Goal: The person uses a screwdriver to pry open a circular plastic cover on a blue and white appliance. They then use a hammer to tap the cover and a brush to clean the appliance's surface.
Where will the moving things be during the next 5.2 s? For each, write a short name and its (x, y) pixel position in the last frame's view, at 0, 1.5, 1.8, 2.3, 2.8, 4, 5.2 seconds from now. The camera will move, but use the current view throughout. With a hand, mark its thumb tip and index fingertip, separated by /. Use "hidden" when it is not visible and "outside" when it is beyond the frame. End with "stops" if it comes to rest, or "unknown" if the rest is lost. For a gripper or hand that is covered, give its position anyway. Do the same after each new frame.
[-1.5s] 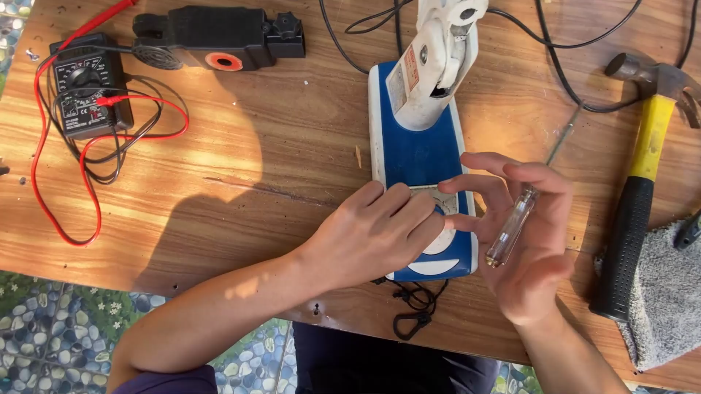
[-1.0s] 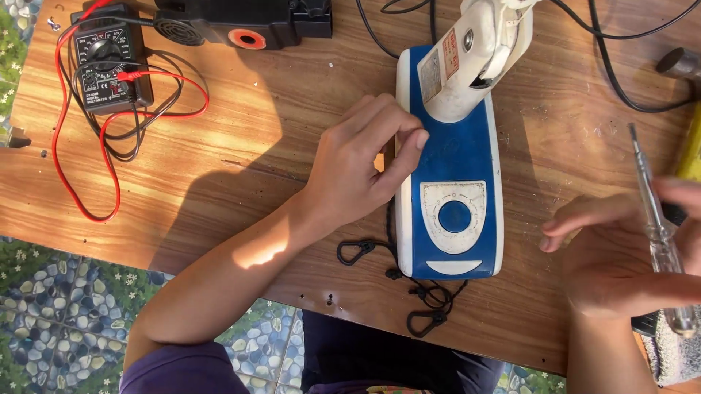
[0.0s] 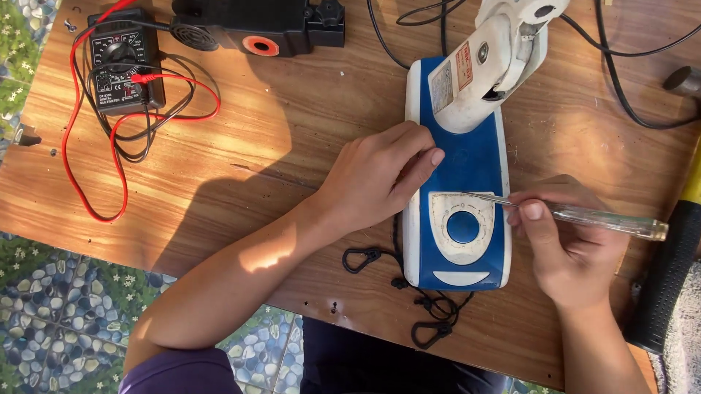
clear-handled tester screwdriver: (572, 213) (570, 246) (566, 256) (504, 228) (460, 210) (498, 202) (588, 179)
left hand: (436, 154)/(424, 163) (448, 163)/(425, 167) (446, 165)/(426, 165) (447, 165)/(426, 165) (444, 165)/(421, 162) (450, 163)/(428, 165) (454, 161)/(433, 167)
right hand: (529, 200)/(517, 200) (580, 250)/(561, 239) (537, 235)/(556, 224) (580, 265)/(588, 258) (516, 224)/(514, 276) (593, 157)/(582, 177) (637, 174)/(570, 194)

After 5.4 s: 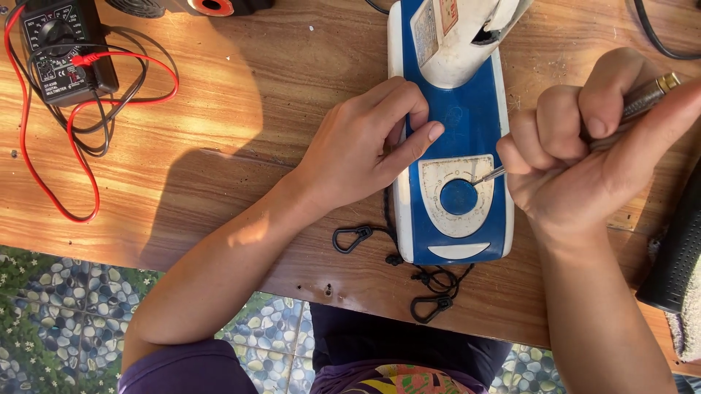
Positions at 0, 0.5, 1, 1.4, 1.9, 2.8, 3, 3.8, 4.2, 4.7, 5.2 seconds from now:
clear-handled tester screwdriver: (608, 117) (609, 123) (636, 124) (663, 181) (633, 184) (618, 208) (572, 214) (557, 175) (586, 131) (574, 118) (565, 136)
left hand: (438, 126)/(412, 134) (473, 251)/(458, 204) (489, 253)/(451, 209) (495, 245)/(439, 212) (496, 250)/(437, 212) (490, 273)/(434, 218) (483, 271)/(431, 218) (473, 247)/(435, 208) (480, 247)/(431, 220) (475, 248)/(431, 221) (476, 240)/(436, 217)
right hand: (699, 100)/(600, 126) outside/(607, 121) outside/(617, 129) outside/(609, 196) outside/(594, 198) outside/(585, 214) outside/(559, 235) (666, 189)/(538, 190) (667, 136)/(575, 142) (676, 72)/(594, 107) (645, 139)/(553, 147)

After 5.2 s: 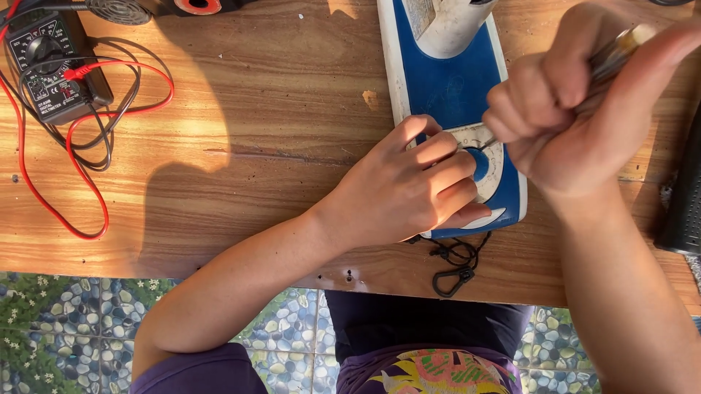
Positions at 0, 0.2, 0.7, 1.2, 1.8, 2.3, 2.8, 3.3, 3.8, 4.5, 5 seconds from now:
clear-handled tester screwdriver: (592, 74) (575, 60) (593, 66) (564, 123) (615, 103) (613, 110) (584, 149) (604, 149) (625, 159) (589, 130) (592, 154)
left hand: (496, 206)/(452, 188) (496, 206)/(452, 188) (500, 209)/(455, 184) (500, 206)/(457, 182) (501, 205)/(452, 184) (499, 204)/(449, 185) (500, 207)/(454, 184) (501, 211)/(457, 182) (487, 206)/(458, 160) (482, 210)/(429, 155) (484, 213)/(433, 151)
right hand: (693, 49)/(571, 95) outside/(590, 43) outside/(594, 63) outside outside/(589, 127) outside/(588, 132) (699, 145)/(586, 179) outside/(601, 165) outside/(603, 165) outside/(572, 141) (685, 161)/(570, 164)

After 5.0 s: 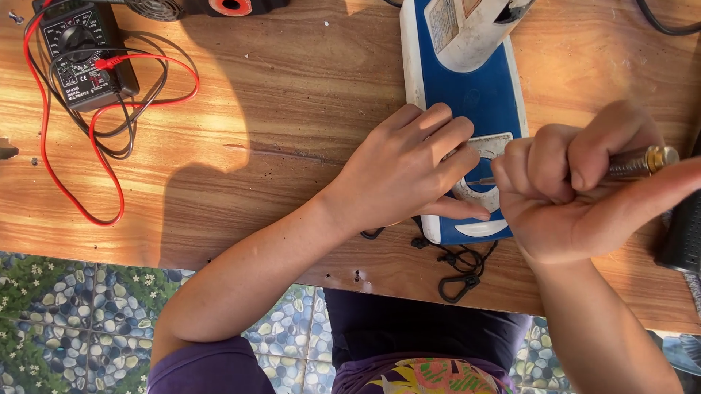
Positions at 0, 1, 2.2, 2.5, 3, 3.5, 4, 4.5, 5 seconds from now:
clear-handled tester screwdriver: (608, 166) (518, 157) (584, 162) (583, 147) (597, 174) (589, 205) (494, 199) (497, 202) (507, 204)
right hand: (697, 173)/(584, 176) (653, 125)/(632, 143) (627, 177)/(573, 168) (637, 145)/(603, 146) (617, 195)/(584, 185) (615, 222)/(594, 216) (587, 241)/(598, 233) (608, 250)/(604, 241) (572, 247)/(607, 246)

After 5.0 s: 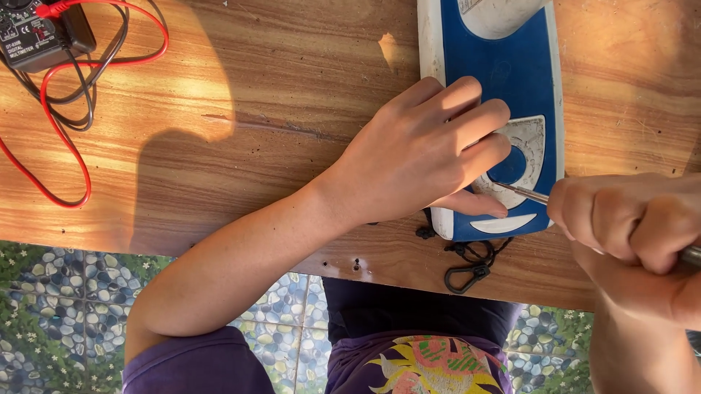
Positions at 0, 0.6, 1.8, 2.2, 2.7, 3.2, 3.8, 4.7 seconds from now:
clear-handled tester screwdriver: (542, 198) (687, 192) (656, 177) (628, 125) (584, 137) stops
left hand: (506, 216)/(475, 149) (510, 215)/(475, 154) (515, 211)/(474, 149) (512, 215)/(481, 143) (470, 230)/(468, 140) (457, 233)/(471, 144) (456, 224)/(488, 157) (462, 220)/(481, 158)
right hand: (621, 255)/(667, 257) (652, 157)/(683, 221) outside/(635, 192) outside/(662, 107) (513, 169)/(550, 155) (503, 170)/(559, 169) (512, 160)/(569, 165) (516, 156)/(553, 167)

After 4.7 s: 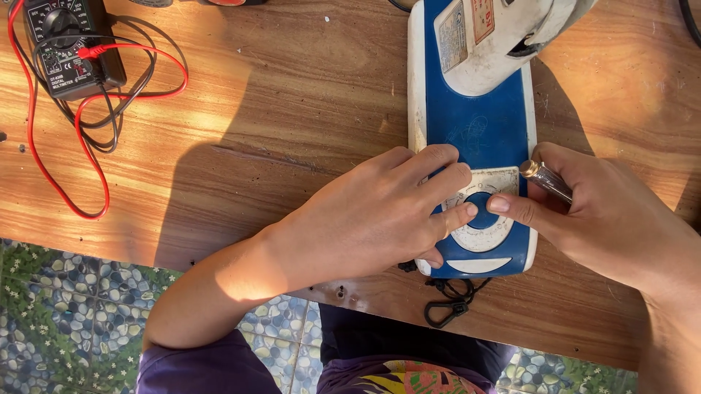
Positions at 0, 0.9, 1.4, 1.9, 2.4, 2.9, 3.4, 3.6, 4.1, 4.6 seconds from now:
clear-handled tester screwdriver: (553, 184) (553, 184) (551, 181) (553, 188) (547, 189) (531, 176) (520, 168) (533, 165) (575, 206) (632, 351)
left hand: (435, 257)/(450, 203) (431, 271)/(453, 198) (435, 269)/(450, 200) (435, 266)/(450, 214) (460, 292)/(438, 225) (480, 306)/(447, 241) (498, 317)/(447, 250) (499, 324)/(445, 243) (522, 367)/(492, 262) outside/(673, 316)
right hand: (494, 199)/(528, 212) (482, 207)/(530, 217) (473, 209)/(543, 216) (490, 208)/(527, 217) (491, 207)/(566, 230) (493, 212)/(545, 195) (487, 209)/(537, 178) (491, 211)/(541, 183) (526, 230)/(567, 192) (627, 346)/(645, 352)

